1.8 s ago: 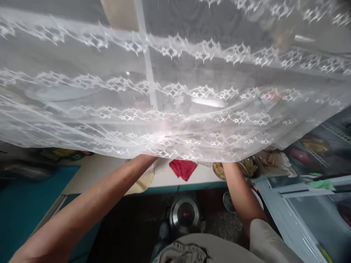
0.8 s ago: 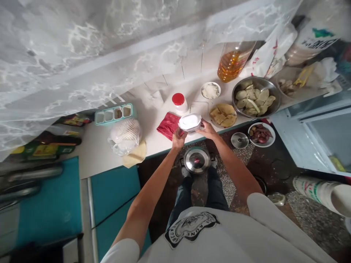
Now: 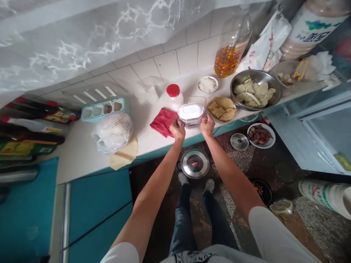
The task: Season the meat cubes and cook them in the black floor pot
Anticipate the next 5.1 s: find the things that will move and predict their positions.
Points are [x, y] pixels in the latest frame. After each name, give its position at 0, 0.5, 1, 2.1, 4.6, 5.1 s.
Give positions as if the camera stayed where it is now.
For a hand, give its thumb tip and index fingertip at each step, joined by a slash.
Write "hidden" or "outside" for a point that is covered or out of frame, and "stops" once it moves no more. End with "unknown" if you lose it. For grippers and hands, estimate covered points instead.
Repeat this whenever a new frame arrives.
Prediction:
clear container top with white lid: [191, 112] [190, 112] [190, 104] [189, 112] [189, 112] [186, 110]
right hand: [202, 115]/[200, 114] [195, 123]/[194, 101] [193, 119]/[189, 96] [191, 124]/[186, 102] [202, 111]/[200, 109] [186, 120]/[182, 100]

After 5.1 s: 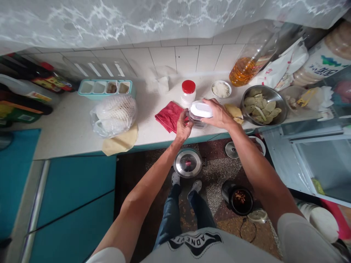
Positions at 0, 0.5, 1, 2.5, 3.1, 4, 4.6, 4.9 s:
clear container top with white lid: [201, 110] [240, 152] [229, 201] [209, 213] [208, 213] [206, 209] stops
left hand: [194, 118]/[190, 108] [197, 115]/[196, 116] [196, 114]/[196, 113] [204, 104]/[203, 109] [199, 116]/[204, 118] [199, 114]/[201, 114] [199, 115]/[203, 115] [204, 114]/[205, 114]
right hand: [198, 120]/[199, 99] [234, 158]/[247, 146] [227, 204]/[234, 195] [205, 216]/[214, 207] [205, 215]/[214, 207] stops

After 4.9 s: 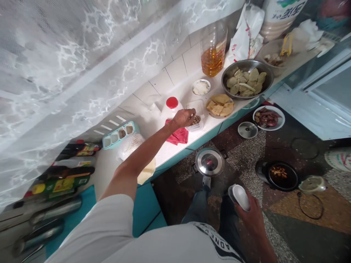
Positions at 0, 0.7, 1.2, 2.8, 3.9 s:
clear container top with white lid: [240, 197] [239, 195] [238, 196] outside [191, 117]
left hand: [194, 118]/[195, 117] [187, 120]/[190, 119] [188, 119]/[189, 119] [298, 189]/[295, 190] unknown
right hand: [237, 202]/[245, 191] [236, 199]/[244, 189] [236, 200]/[243, 189] outside [194, 126]/[190, 110]

